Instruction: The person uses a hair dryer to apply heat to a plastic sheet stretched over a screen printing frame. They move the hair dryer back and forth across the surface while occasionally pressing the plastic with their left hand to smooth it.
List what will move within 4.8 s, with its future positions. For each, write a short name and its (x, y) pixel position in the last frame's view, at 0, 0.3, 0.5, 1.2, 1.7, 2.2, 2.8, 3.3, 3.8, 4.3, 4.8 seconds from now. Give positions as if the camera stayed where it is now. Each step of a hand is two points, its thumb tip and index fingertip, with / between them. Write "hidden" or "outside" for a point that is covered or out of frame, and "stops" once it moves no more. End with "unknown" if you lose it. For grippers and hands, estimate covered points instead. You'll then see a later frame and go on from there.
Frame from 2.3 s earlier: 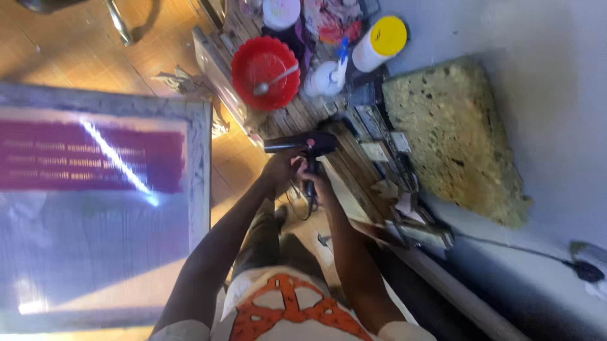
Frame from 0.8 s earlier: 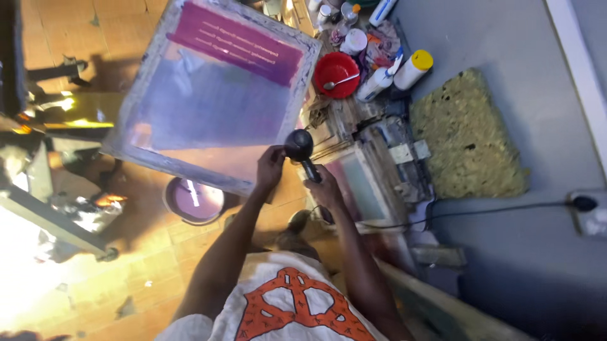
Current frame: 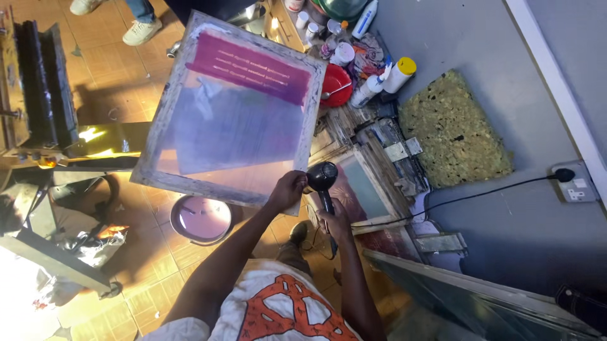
black hair dryer: (322, 178) (321, 190) (321, 198) (311, 180) (291, 169) (274, 186) (255, 210) (236, 235) (221, 232) (231, 224) (218, 192)
left hand: (303, 183)/(307, 174) (302, 193)/(307, 182) (302, 198)/(308, 187) (274, 196)/(276, 188) (268, 209)/(265, 203) (262, 223)/(259, 222) (258, 250)/(256, 248) (254, 279)/(238, 284) (244, 277)/(226, 286) (233, 260)/(213, 264) (228, 253)/(206, 255)
right hand: (317, 211)/(322, 202) (316, 223)/(321, 215) (319, 231)/(323, 223) (320, 207)/(310, 216) (311, 191)/(310, 202) (306, 209)/(299, 204) (295, 229)/(281, 222) (281, 258)/(265, 245) (260, 252)/(249, 239) (268, 239)/(262, 224) (246, 229)/(247, 220)

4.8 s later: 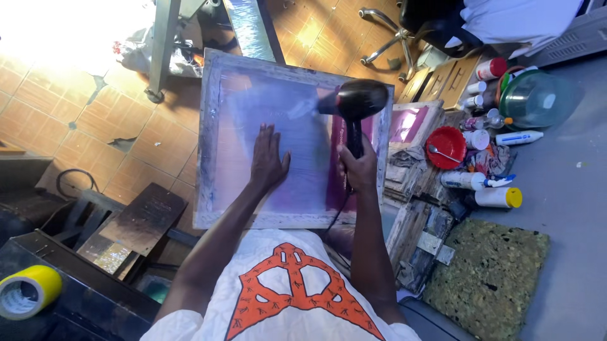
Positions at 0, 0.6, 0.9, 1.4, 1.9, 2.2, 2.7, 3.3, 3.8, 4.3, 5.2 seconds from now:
black hair dryer: (356, 100) (328, 79) (290, 74) (254, 58) (310, 102) (347, 134) (391, 152) (408, 154) (466, 146) (482, 127) (490, 101)
left hand: (290, 151)/(279, 134) (268, 150)/(247, 128) (258, 163)/(237, 141) (260, 176)/(237, 155) (295, 181)/(265, 159) (327, 168)/(311, 163) (320, 153)/(303, 143) (357, 157)/(352, 142) (369, 158)/(358, 141) stops
right hand: (338, 145)/(343, 141) (319, 126)/(325, 124) (290, 123)/(294, 113) (259, 113)/(260, 97) (305, 151)/(309, 142) (338, 180)/(342, 171) (386, 192)/(387, 188) (410, 193)/(410, 191) (451, 182)/(452, 181) (461, 162)/(464, 158) (466, 137)/(470, 133)

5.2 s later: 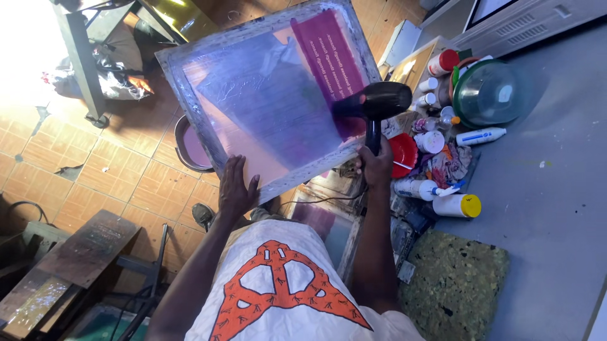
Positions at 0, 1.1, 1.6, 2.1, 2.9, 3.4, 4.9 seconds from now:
black hair dryer: (377, 102) (339, 136) (317, 126) (366, 124) (359, 118) (343, 104) (257, 91)
left hand: (258, 176)/(245, 158) (261, 168)/(254, 151) (249, 175)/(237, 161) (232, 179)/(219, 168) (220, 178)/(199, 172) (211, 181)/(191, 175) (201, 192)/(168, 186)
right hand: (358, 146)/(363, 141) (331, 180)/(335, 177) (316, 176)/(320, 161) (351, 170)/(354, 167) (345, 165)/(348, 161) (331, 150)/(336, 146) (266, 143)/(271, 138)

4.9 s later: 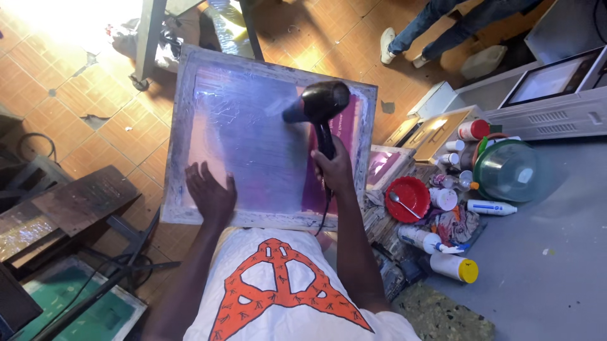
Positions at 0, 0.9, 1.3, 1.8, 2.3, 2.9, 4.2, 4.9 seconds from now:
black hair dryer: (321, 103) (297, 169) (311, 208) (349, 226) (367, 214) (376, 202) (363, 92) (376, 88)
left hand: (231, 178)/(205, 163) (268, 196)/(252, 174) (254, 210)/(244, 185) (274, 228)/(270, 195) (316, 212)/(310, 180) (331, 203)/(325, 172) (310, 188)/(294, 160) (302, 184)/(283, 159)
right hand: (313, 152)/(318, 148) (283, 212)/(289, 205) (290, 255)/(296, 245) (321, 259)/(327, 257) (344, 247)/(347, 248) (363, 238)/(368, 228) (345, 133)/(351, 131) (354, 126)/(361, 125)

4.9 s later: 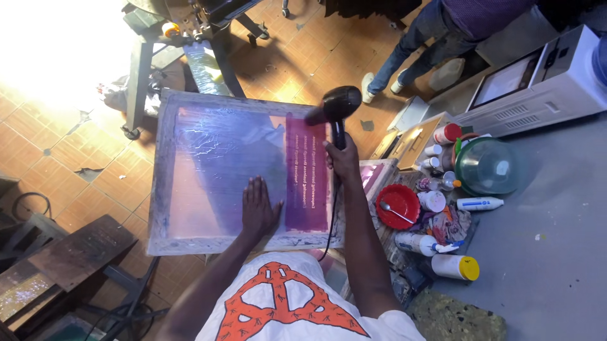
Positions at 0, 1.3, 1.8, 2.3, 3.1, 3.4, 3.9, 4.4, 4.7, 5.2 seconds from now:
black hair dryer: (338, 105) (331, 124) (335, 165) (308, 192) (243, 192) (280, 213) (225, 221) (181, 179) (178, 222) (275, 225)
left hand: (285, 202)/(264, 181) (297, 213)/(282, 190) (297, 226)/(280, 190) (280, 225)/(262, 199) (212, 218)/(188, 195) (207, 232)/(185, 197) (194, 245)/(177, 208) (179, 251)/(155, 209) (180, 261)/(163, 214) (211, 246)/(196, 213)
right hand: (324, 141)/(331, 139) (317, 164)/(325, 157) (325, 204)/(332, 204) (304, 232)/(310, 228) (238, 238)/(246, 224) (263, 257)/(274, 251) (206, 267)/(216, 263) (169, 227)/(183, 212) (171, 271)/(182, 255) (255, 265)/(271, 255)

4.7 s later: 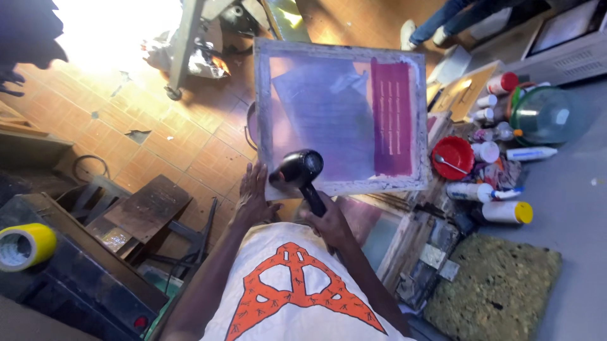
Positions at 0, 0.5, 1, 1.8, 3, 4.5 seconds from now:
black hair dryer: (300, 170) (377, 172) (370, 147) (343, 74) (313, 29) (306, 138)
left hand: (287, 208)/(265, 166) (310, 194)/(296, 164) (310, 187)/(297, 159) (303, 170)/(285, 144) (310, 150)/(293, 124) (283, 189)/(255, 167)
right hand: (302, 212)/(304, 199) (362, 208)/(372, 199) (351, 185)/(356, 180) (330, 119)/(334, 114) (310, 75)/(315, 69) (306, 182)/(309, 172)

